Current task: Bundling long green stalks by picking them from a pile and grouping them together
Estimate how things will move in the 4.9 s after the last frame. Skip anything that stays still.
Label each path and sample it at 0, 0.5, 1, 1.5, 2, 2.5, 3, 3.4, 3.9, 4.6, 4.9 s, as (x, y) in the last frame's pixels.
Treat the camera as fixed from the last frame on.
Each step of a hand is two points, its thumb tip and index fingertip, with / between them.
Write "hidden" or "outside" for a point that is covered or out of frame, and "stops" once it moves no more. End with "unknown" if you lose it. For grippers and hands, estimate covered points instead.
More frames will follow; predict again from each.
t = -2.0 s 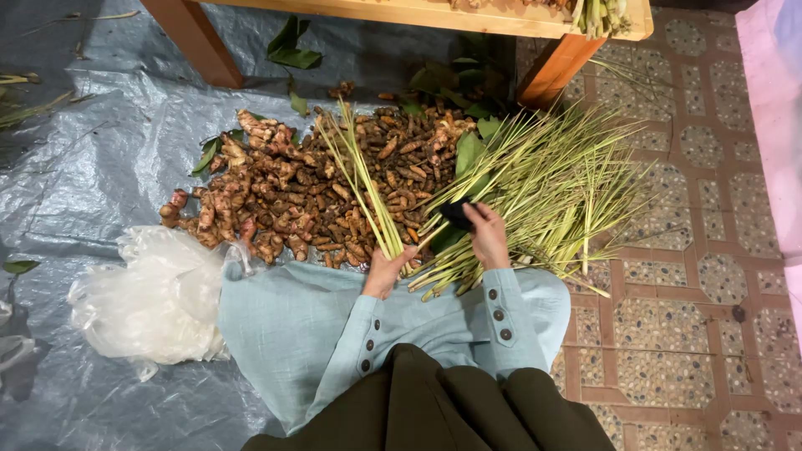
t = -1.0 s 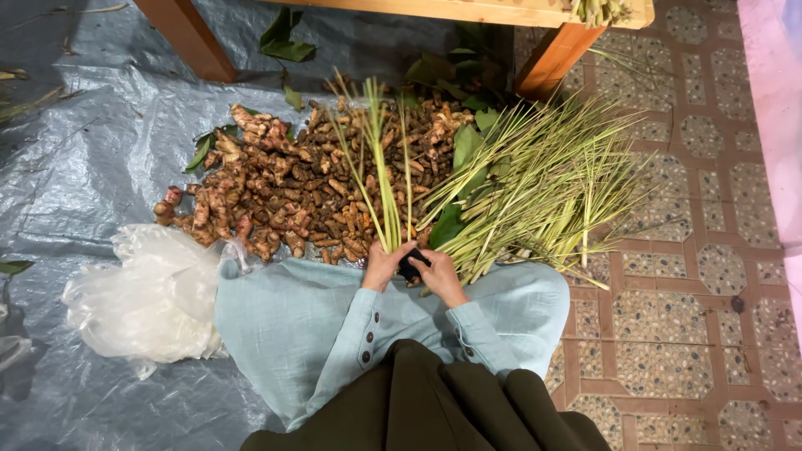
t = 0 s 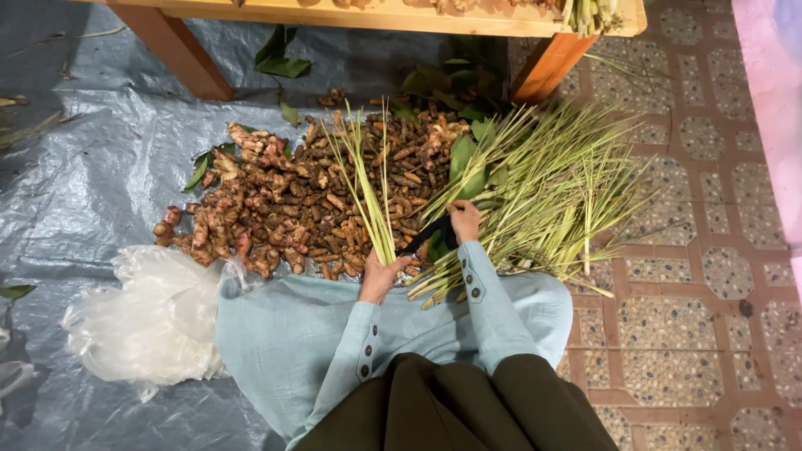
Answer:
black cloth: (437, 232) (453, 225) (460, 256) (485, 260) (431, 255) (441, 257) (448, 259) (479, 237) (496, 212) (439, 249) (431, 265)
thick bunch of lemongrass stalks: (368, 192) (348, 189) (385, 194) (359, 189) (373, 188) (387, 189) (399, 187) (412, 189) (410, 185) (401, 178) (412, 180)
left hand: (417, 257)/(398, 246) (395, 253)/(382, 242) (416, 255)/(408, 252) (413, 253)/(404, 254) (419, 256)/(415, 249) (435, 259)/(425, 259) (438, 266)/(430, 258) (444, 271)/(441, 260) (447, 264)/(446, 255) (432, 245)/(430, 248) (432, 247)/(429, 250)
right hand: (445, 205)/(451, 202) (462, 195)/(466, 200) (446, 225)/(442, 225) (492, 220)/(482, 224) (424, 255)/(432, 237) (423, 257)/(435, 243) (430, 253)/(434, 255) (460, 224)/(465, 233) (513, 187)/(488, 194) (441, 242)/(438, 242) (425, 261)/(423, 252)

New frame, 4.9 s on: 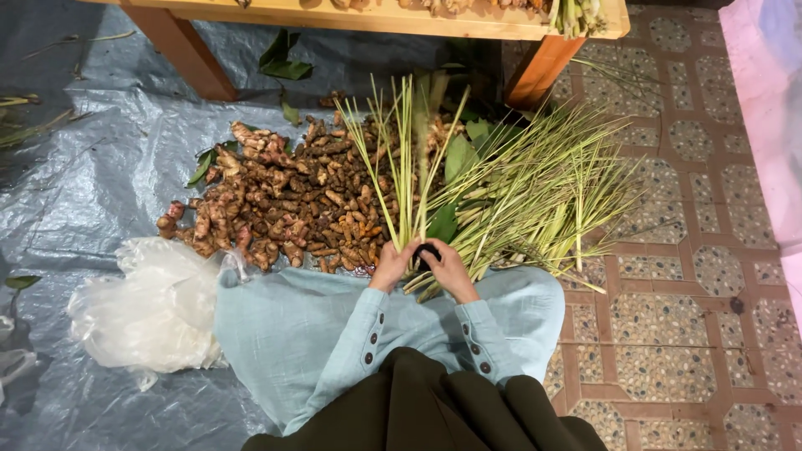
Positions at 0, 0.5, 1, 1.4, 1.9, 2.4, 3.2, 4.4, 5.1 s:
black cloth: (425, 256) (412, 281) (412, 281) (412, 281) (412, 281) (412, 281) (412, 281) (412, 281) (416, 267)
thick bunch of lemongrass stalks: (406, 173) (375, 175) (446, 176) (457, 162) (403, 150) (510, 57) outside (601, 8) (601, 8)
left hand: (425, 237)/(423, 240) (401, 235)/(405, 247) (413, 255)/(411, 239) (413, 227)/(422, 224) (410, 163)/(415, 159) (519, 63)/(523, 66) (551, 40)/(555, 18) (486, 115)/(487, 100) (391, 243)/(394, 231)
right hand: (419, 252)/(417, 244) (413, 259)/(423, 244) (415, 198)/(419, 200) (419, 196)/(423, 189) (404, 255)/(405, 229) (485, 187)/(510, 159) (604, 7)/outside (625, 42)/(640, 28) (412, 259)/(416, 244)

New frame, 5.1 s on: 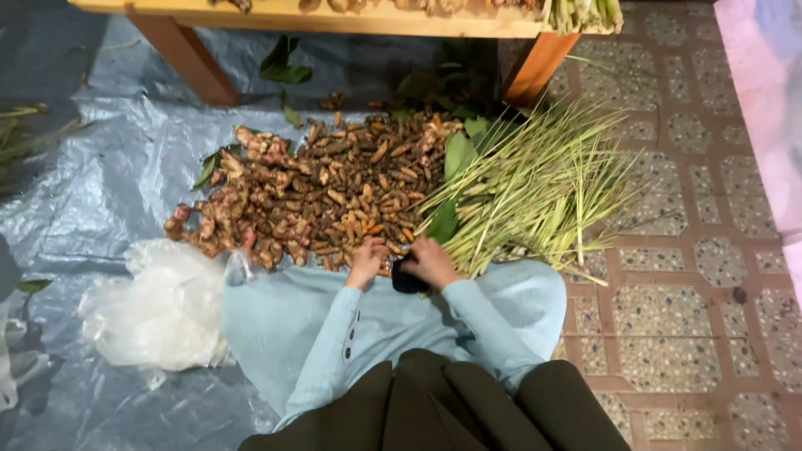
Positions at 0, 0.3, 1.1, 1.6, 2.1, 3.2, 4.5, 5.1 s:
black cloth: (409, 274) (404, 276) (472, 257) (478, 241) (483, 219) (492, 249) stops
broad dark green leaf: (442, 223) (442, 223) (436, 219) (445, 138) (447, 145) stops
left hand: (384, 250)/(387, 238) (393, 270)/(395, 247) (420, 220)/(420, 219) (436, 158)/(432, 146) (465, 228)/(469, 226) (463, 208)/(465, 201) (471, 217)/(472, 204) (441, 251)/(435, 243)
right hand: (405, 267)/(409, 251) (402, 269)/(402, 261) (505, 234)/(510, 231) (506, 222)/(510, 217) (515, 210)/(503, 202) (508, 232)/(503, 227) (496, 226)/(487, 224) (499, 230)/(491, 224)

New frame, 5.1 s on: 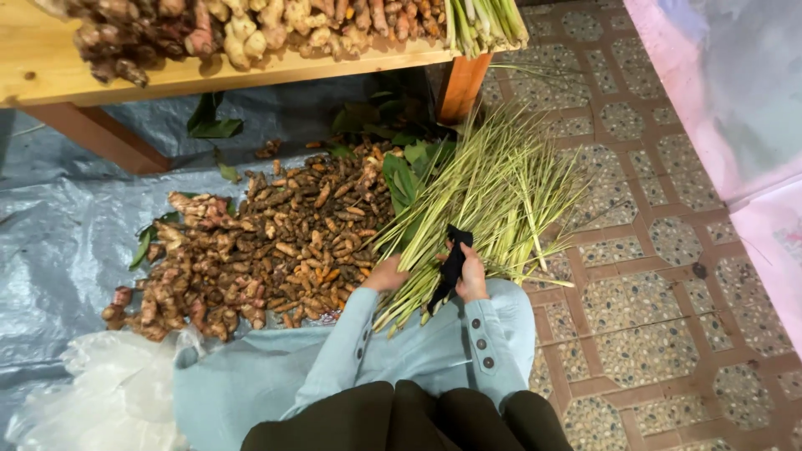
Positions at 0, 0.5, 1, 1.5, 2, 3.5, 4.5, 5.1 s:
black cloth: (451, 264) (440, 257) (417, 286) (379, 289) (374, 279) (378, 257) (362, 245) (385, 227)
thin bunch of lemongrass stalks: hidden hidden (407, 234) (385, 214) (350, 211) (348, 169) (383, 182) (401, 206)
left hand: (410, 271)/(403, 264) (386, 299)/(376, 274) (371, 287)/(378, 279) (365, 280)/(367, 262) (373, 284)/(362, 256) (360, 242)/(357, 237) (367, 251)/(368, 246) (337, 252)/(355, 250)
right hand: (460, 242)/(452, 238) (444, 244)/(444, 249) (411, 258)/(416, 267) (390, 291)/(393, 253) (384, 274)/(394, 247) (392, 243)/(389, 243) (366, 245)/(379, 230) (399, 217)/(395, 227)

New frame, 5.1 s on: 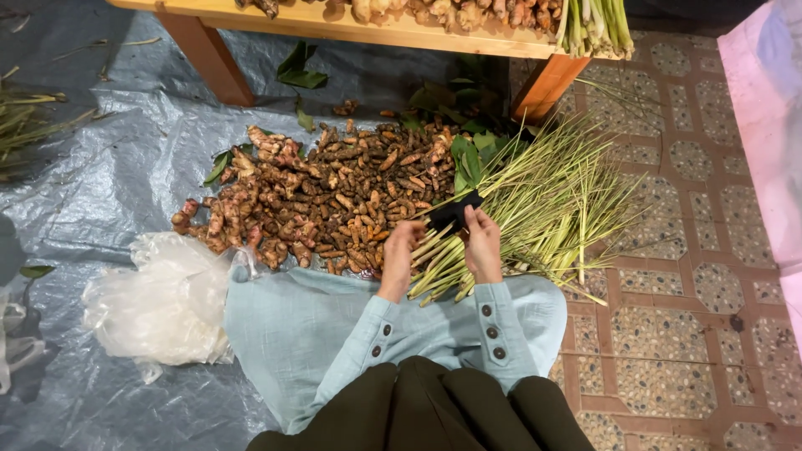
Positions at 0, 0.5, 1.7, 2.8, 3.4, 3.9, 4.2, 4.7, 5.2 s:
black cloth: (454, 212) (415, 247) (463, 255) (459, 226) (419, 230) (437, 224) (467, 206) (477, 206) (436, 239)
thin bunch of lemongrass stalks: (477, 194) (456, 182) (450, 225) (337, 173) (394, 170) (425, 167) (420, 171) (408, 185) (403, 178)
left hand: (409, 224)/(425, 226) (390, 223)/(413, 217) (432, 265)/(428, 264) (374, 226)/(381, 223) (410, 236)/(413, 234) (424, 235)/(428, 234) (426, 241)/(429, 238) (420, 240)/(425, 240) (422, 228)/(419, 231)
right hand: (470, 206)/(464, 214) (410, 255)/(416, 257) (482, 247)/(484, 241) (487, 222)/(488, 216) (419, 232)/(430, 222) (436, 211)/(438, 218) (472, 187)/(472, 193) (470, 197)/(474, 196) (429, 233)/(435, 237)

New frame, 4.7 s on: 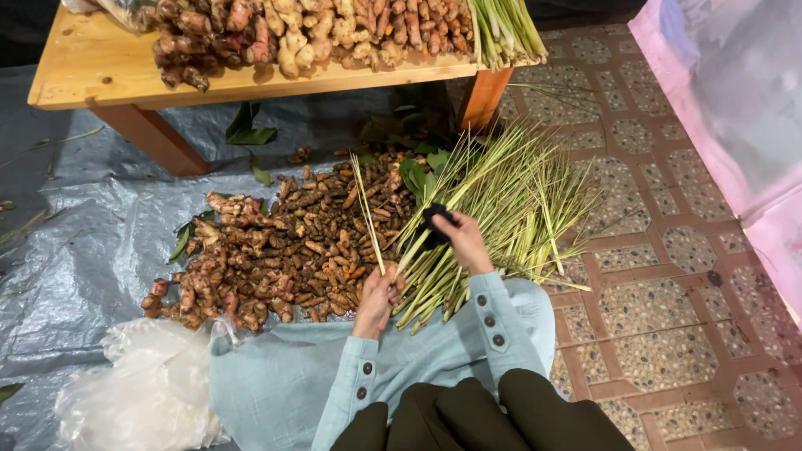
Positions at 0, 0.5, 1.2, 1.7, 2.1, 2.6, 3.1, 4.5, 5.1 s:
black cloth: (435, 225) (406, 265) (408, 291) (453, 249) (434, 269) (394, 273) (429, 228) (389, 287) (406, 277)
thin bunch of lemongrass stalks: (368, 218) (363, 212) (354, 209) (390, 231) (382, 222) (353, 222) (368, 211) (343, 203) (334, 222)
left hand: (392, 268)/(397, 267) (391, 256)/(390, 260) (380, 262)/(388, 269) (399, 290)/(393, 284) (400, 278)/(398, 278) (391, 279)/(388, 276) (401, 273)/(399, 270) (373, 255)/(382, 252) (390, 261)/(390, 258)
right hand: (425, 219)/(430, 217) (398, 260)/(405, 263) (403, 271)/(412, 277) (470, 235)/(465, 245) (447, 245)/(438, 256) (390, 269)/(394, 268) (429, 218)/(434, 220) (384, 286)/(388, 295) (407, 282)/(406, 276)

